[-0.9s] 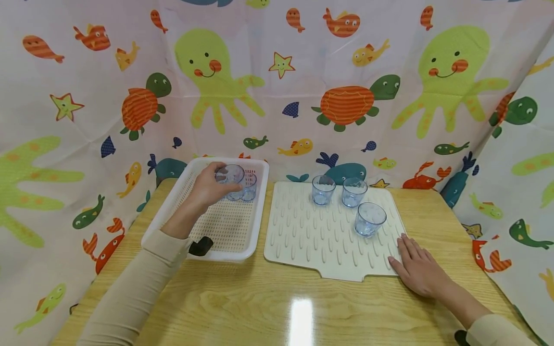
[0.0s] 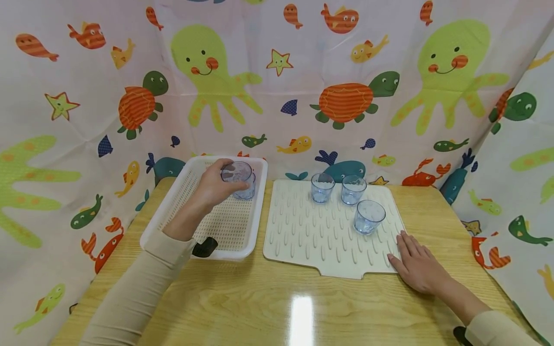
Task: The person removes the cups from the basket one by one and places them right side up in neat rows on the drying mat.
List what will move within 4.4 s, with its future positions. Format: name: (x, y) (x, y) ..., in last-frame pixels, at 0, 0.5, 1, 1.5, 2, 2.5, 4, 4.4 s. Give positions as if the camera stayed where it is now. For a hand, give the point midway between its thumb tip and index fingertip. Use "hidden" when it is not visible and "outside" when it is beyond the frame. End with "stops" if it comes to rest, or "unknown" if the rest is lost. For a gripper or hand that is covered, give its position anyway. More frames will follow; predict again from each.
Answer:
clear blue cup: (237, 179) (252, 180) (269, 184) (284, 187) (301, 192) (312, 197) (324, 213) (325, 212)
left hand: (242, 172) (258, 174) (274, 178) (290, 182) (306, 186) (316, 190) (328, 205) (328, 205)

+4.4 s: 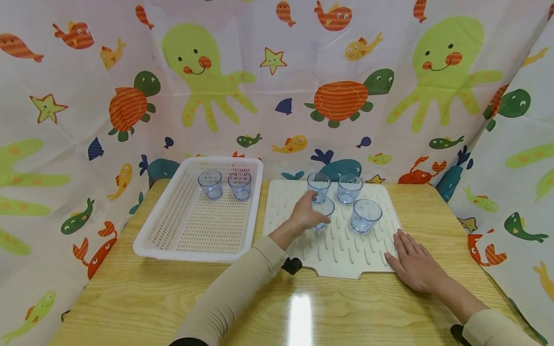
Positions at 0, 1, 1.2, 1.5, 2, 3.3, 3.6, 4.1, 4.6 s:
left hand: (325, 205) (314, 199) (311, 199) (310, 197) (297, 190) (242, 170) (240, 168) (240, 171) (244, 174)

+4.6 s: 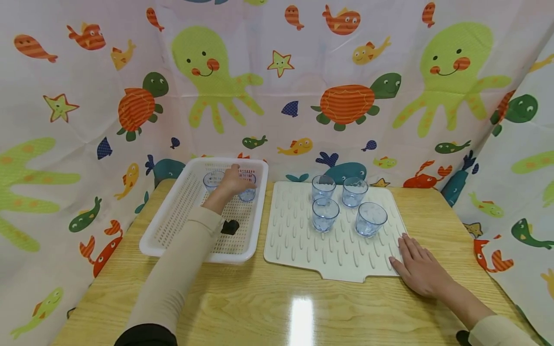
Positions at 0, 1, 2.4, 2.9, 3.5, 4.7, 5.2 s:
clear blue cup: (247, 188) (247, 188) (246, 181) (249, 178) (251, 171) (283, 172) (289, 175)
left hand: (250, 175) (249, 180) (249, 173) (252, 171) (255, 164) (287, 164) (293, 168)

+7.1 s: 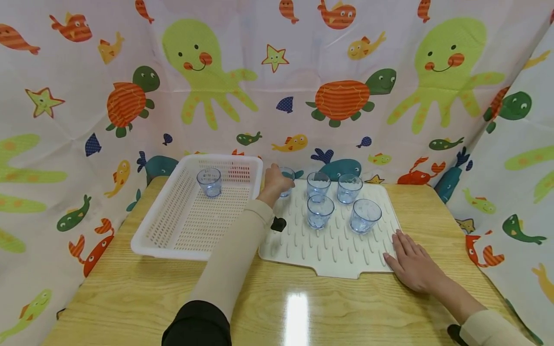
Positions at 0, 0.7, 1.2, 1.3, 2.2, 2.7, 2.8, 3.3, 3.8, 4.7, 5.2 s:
left hand: (287, 175) (290, 176) (289, 175) (288, 175) (291, 177) (282, 181) (278, 180) (237, 168) (212, 166) (206, 169) (211, 174)

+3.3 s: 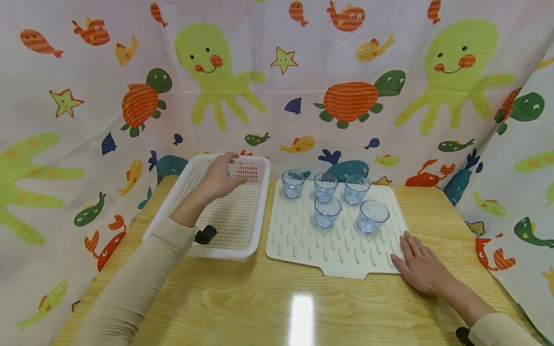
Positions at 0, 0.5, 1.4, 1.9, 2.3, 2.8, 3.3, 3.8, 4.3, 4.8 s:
clear blue cup: (219, 181) (219, 181) (219, 181) (220, 182) (220, 182) (221, 181) (222, 175) (230, 171) (236, 170) (249, 171)
left hand: (246, 168) (222, 165) (215, 169) (219, 173) (222, 176) (223, 175) (225, 169) (233, 165) (240, 164) (252, 165)

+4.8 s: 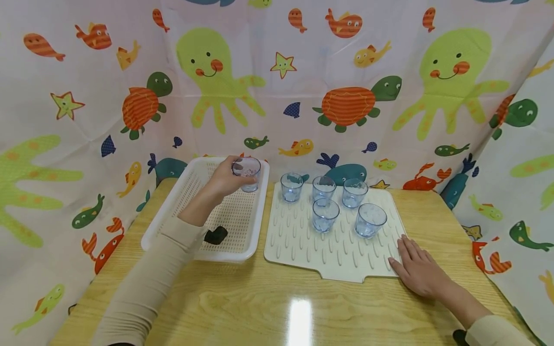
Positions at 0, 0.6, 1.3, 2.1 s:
clear blue cup: (248, 174) (265, 184) (278, 191) hidden
left hand: (250, 168) (269, 180) (282, 186) unknown

